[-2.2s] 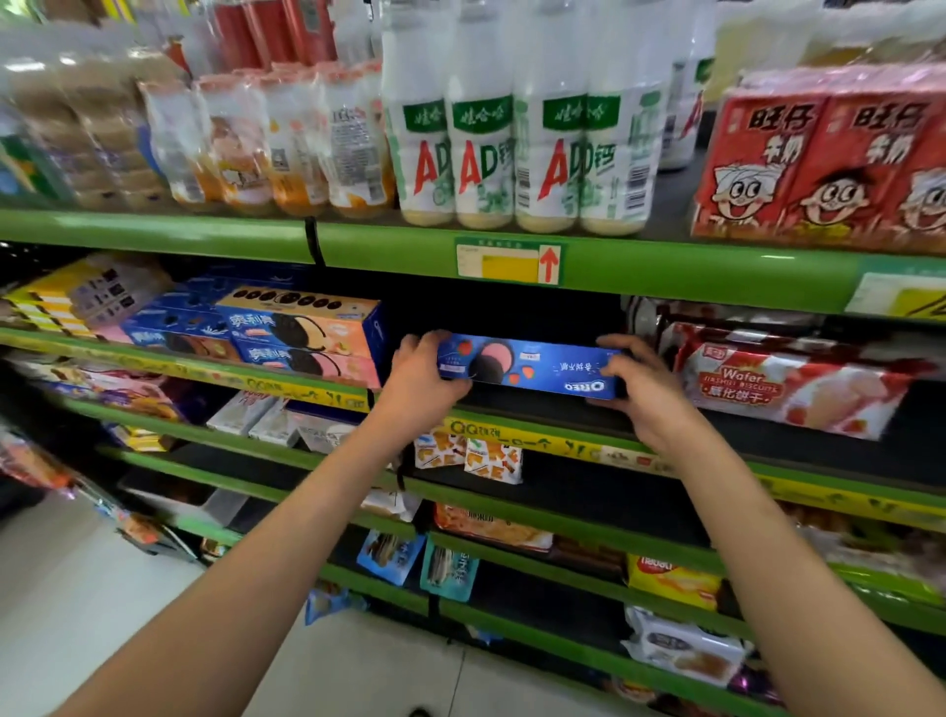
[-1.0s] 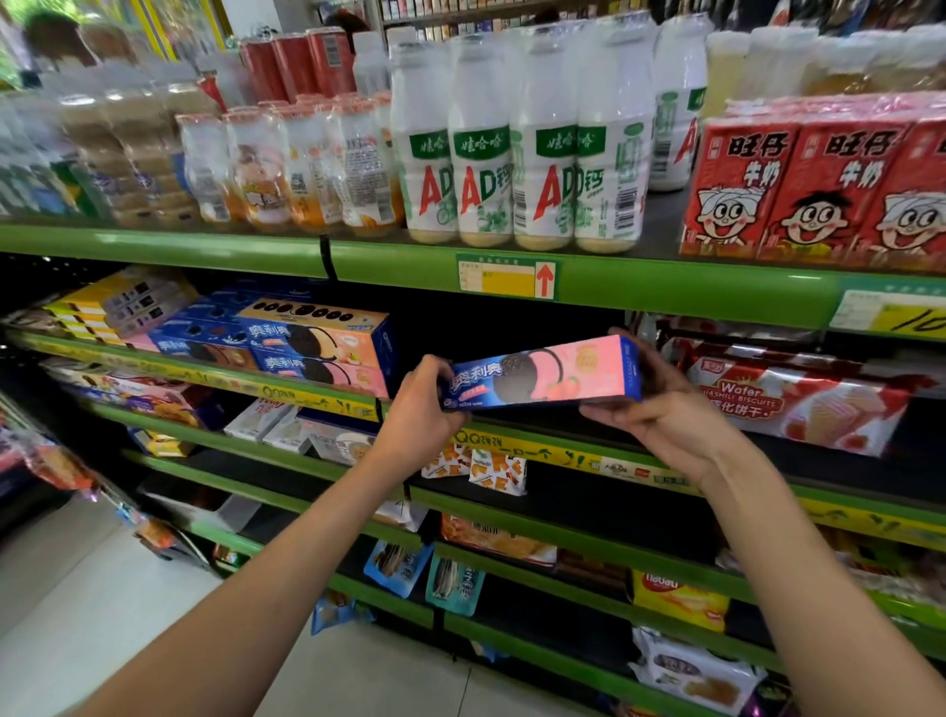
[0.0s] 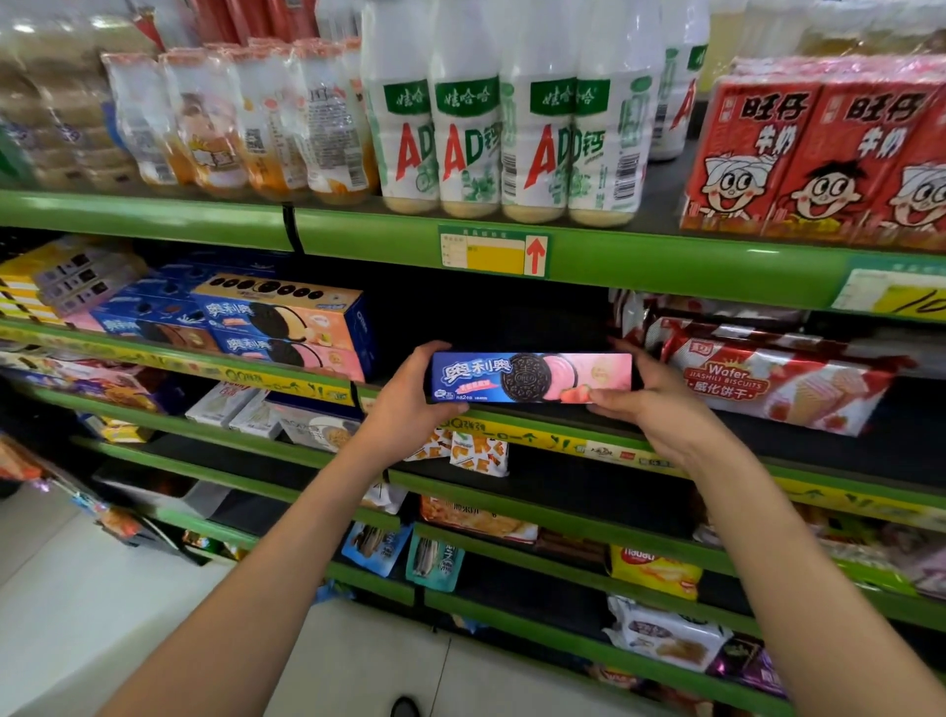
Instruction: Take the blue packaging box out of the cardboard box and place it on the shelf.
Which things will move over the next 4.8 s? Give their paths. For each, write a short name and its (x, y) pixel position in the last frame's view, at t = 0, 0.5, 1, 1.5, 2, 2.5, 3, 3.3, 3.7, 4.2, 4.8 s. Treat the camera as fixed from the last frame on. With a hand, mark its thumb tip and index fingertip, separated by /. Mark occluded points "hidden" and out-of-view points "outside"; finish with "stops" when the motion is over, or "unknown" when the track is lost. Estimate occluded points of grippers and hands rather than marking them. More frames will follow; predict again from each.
blue and pink strawberry Oreo box: (531, 377) (530, 378) (531, 378) (530, 377) (530, 378) (531, 377) (531, 378) (530, 377) (532, 379) (533, 382) (496, 333)
left hand: (463, 405)/(444, 346) (465, 407)/(446, 347) (463, 406)/(445, 348) (462, 407)/(445, 349) (463, 407)/(446, 348) (463, 407)/(445, 347) (463, 407)/(445, 347) (463, 406)/(446, 347) (463, 405)/(444, 346) (469, 404)/(445, 342) (319, 329)/(318, 300)
right hand: (588, 405)/(603, 350) (589, 405)/(604, 350) (592, 407)/(606, 348) (590, 407)/(607, 349) (590, 406)/(608, 349) (591, 405)/(606, 349) (592, 406)/(606, 350) (590, 405)/(606, 349) (591, 396)/(608, 348) (592, 401)/(603, 356) (537, 361)/(567, 311)

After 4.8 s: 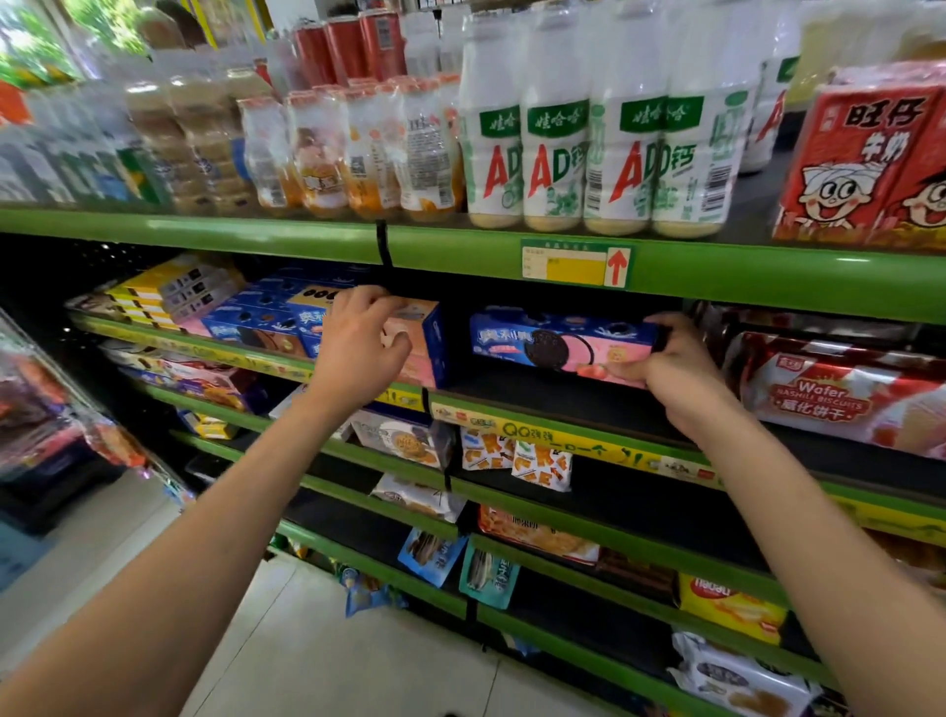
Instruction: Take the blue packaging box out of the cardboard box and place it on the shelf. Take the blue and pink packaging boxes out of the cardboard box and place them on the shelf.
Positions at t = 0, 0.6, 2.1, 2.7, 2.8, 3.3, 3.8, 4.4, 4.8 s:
blue and pink strawberry Oreo box: (565, 346) (469, 343) hidden hidden hidden hidden hidden hidden hidden
left hand: (398, 336)/(398, 310) (394, 354)/(399, 318) (383, 365)/(385, 339) outside outside outside outside outside outside
right hand: (606, 374)/(638, 325) (475, 371)/(477, 321) (456, 363)/(449, 338) outside outside outside outside outside outside

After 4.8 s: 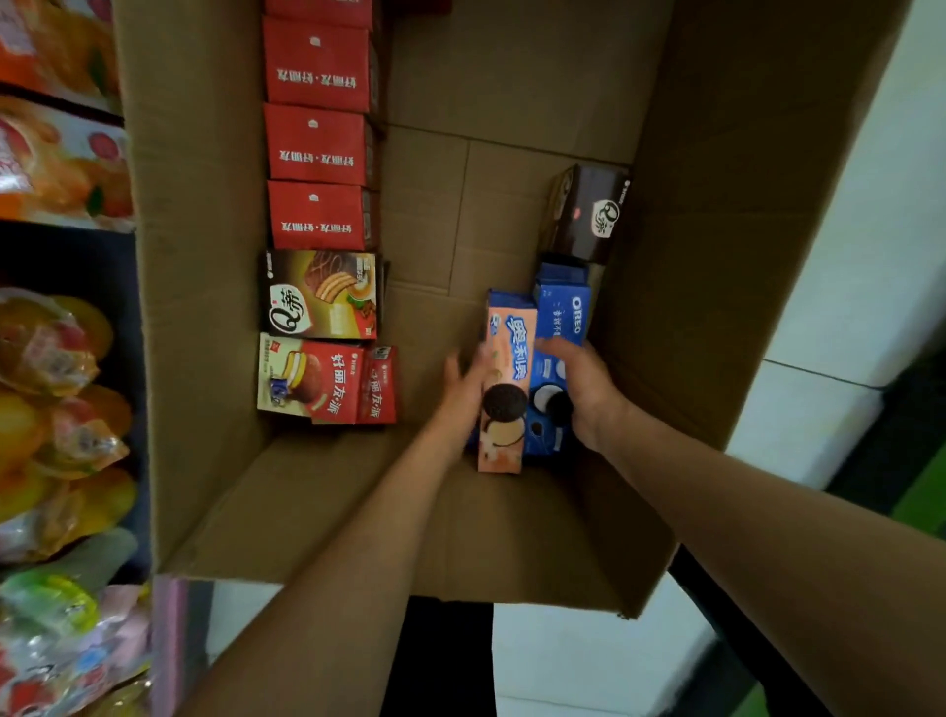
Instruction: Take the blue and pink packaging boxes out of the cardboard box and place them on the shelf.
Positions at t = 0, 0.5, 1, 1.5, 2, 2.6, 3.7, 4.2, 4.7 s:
peach-pink and blue Oreo box: (507, 384) (432, 410) hidden hidden hidden hidden hidden hidden hidden
stack of blue Oreo boxes: (559, 362) (491, 370) hidden hidden hidden hidden hidden hidden hidden
left hand: (491, 345)/(476, 354) (380, 344)/(451, 342) unknown
right hand: (528, 344)/(534, 341) (474, 348)/(488, 323) unknown

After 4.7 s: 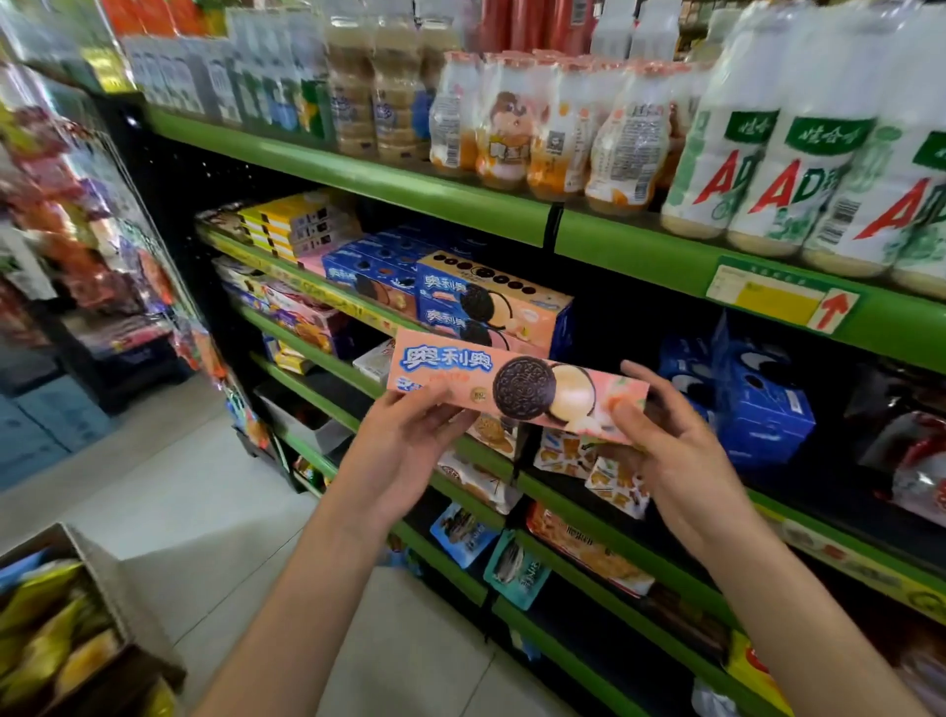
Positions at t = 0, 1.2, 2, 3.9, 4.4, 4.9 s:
peach-pink and blue Oreo box: (517, 387) (501, 386) (506, 402) (405, 463) (505, 421) (519, 412)
left hand: (448, 384)/(456, 366) (407, 386)/(414, 375) (420, 423)/(408, 370) unknown
right hand: (619, 408)/(620, 362) (592, 389)/(593, 352) (590, 437)/(599, 373) (491, 449)/(515, 383) (565, 447)/(597, 361) (585, 430)/(612, 361)

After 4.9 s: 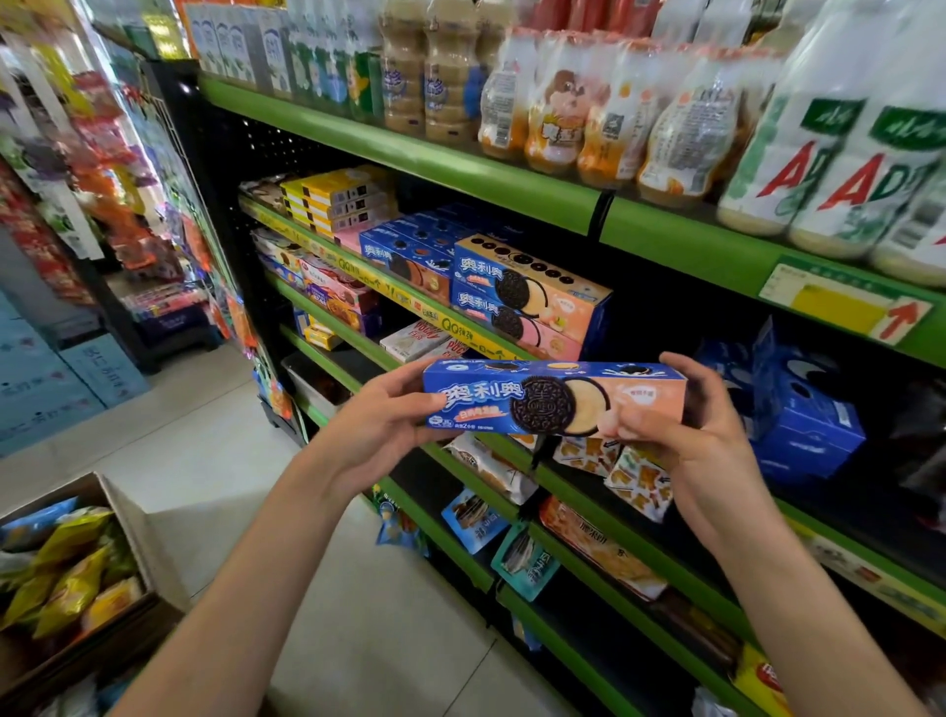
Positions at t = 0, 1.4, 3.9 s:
peach-pink and blue Oreo box: (553, 399) (586, 396) (562, 450)
orange and blue Oreo box with a row of cookies on its side: (529, 282) (529, 282) (438, 331)
left hand: (447, 398)/(450, 363) (486, 397)/(490, 341) (417, 325)/(448, 323)
right hand: (621, 422)/(654, 355) (632, 455)/(660, 382) (649, 438)/(625, 397)

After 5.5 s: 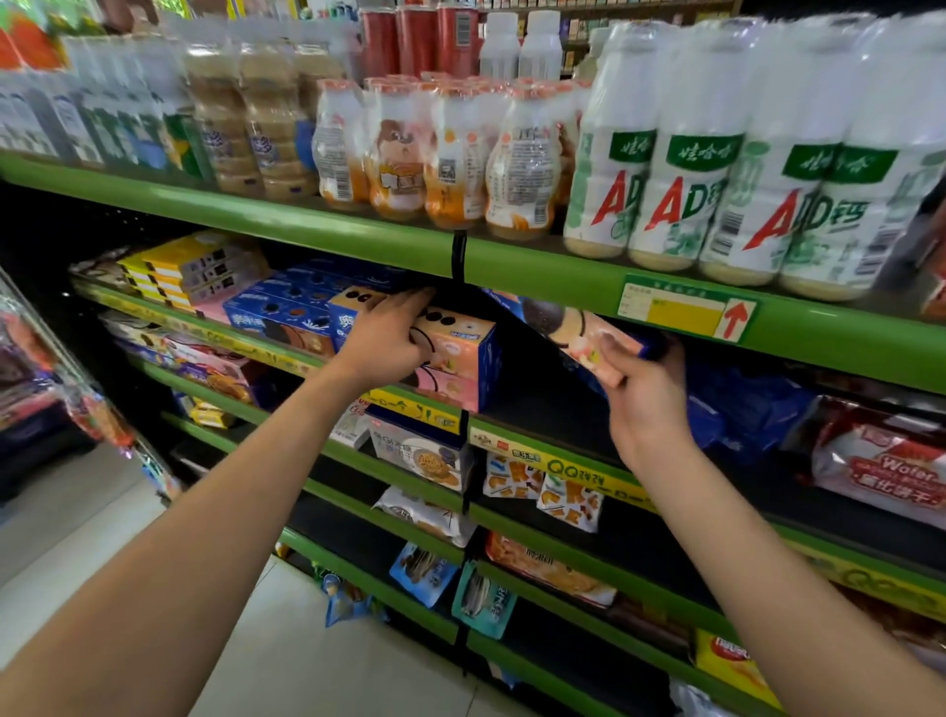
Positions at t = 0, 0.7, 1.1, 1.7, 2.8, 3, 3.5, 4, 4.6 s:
peach-pink and blue Oreo box: (573, 331) (480, 310) (464, 305) (443, 293) stops
blue Oreo box: (701, 417) (701, 417) (701, 417) (701, 417) (626, 429) (612, 444) (498, 527) (261, 440) (239, 386)
left hand: (431, 343)/(431, 287) (449, 351)/(447, 297) (447, 351)/(448, 298) (444, 350)/(440, 298) (613, 452)/(581, 424) (653, 505)/(630, 435) (425, 549)/(383, 469) (180, 444)/(182, 385) (155, 411)/(167, 364)
right hand: (595, 345)/(630, 319) (500, 351)/(478, 304) (483, 297)/(482, 310) (505, 348)/(512, 324) (689, 499)/(698, 403) (626, 512)/(647, 439) (480, 598)/(452, 530) (336, 456)/(359, 403) (305, 425)/(308, 365)

